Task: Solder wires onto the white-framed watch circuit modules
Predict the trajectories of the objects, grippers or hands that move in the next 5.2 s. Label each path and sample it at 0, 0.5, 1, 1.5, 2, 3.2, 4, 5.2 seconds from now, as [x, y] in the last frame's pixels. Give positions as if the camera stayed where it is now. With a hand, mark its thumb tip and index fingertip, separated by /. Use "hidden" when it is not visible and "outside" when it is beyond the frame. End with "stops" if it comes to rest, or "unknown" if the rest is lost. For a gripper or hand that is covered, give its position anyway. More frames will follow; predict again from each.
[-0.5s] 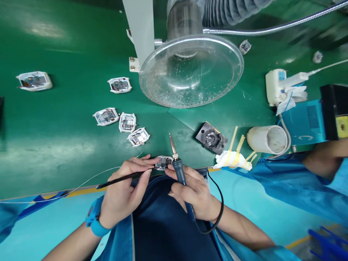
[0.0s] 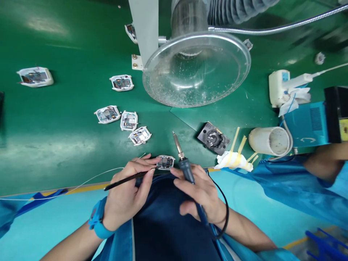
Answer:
soldering iron with dark blue handle: [189, 175] [213, 193] [205, 191] [202, 191] [214, 186] [201, 151] [209, 167] [177, 157]
black tweezers: [129, 178] [129, 179] [131, 178] [131, 178] [129, 175] [185, 145] stops
white-framed watch circuit module: [165, 162] [165, 162] [165, 162] [165, 162] [165, 163] outside outside outside
white-framed watch circuit module: [132, 33] [132, 33] [132, 33] [132, 33] [132, 33] [132, 33] [167, 163] [159, 160]
thin solder wire: [92, 177] [94, 176] [94, 176] [96, 175] [94, 174] outside [66, 176] [79, 183]
left hand: [152, 170]/[153, 172] [152, 170]/[153, 172] [153, 169]/[154, 171] [153, 169]/[154, 170] [152, 169]/[152, 169] [94, 5]/outside [159, 170]/[165, 160] [145, 170]/[145, 177]
right hand: [180, 212]/[174, 186] [204, 198]/[203, 190] [192, 189]/[192, 192] [189, 189]/[189, 187] [205, 195]/[200, 182] [192, 157]/[187, 158] [194, 176]/[191, 176] [166, 168]/[162, 166]

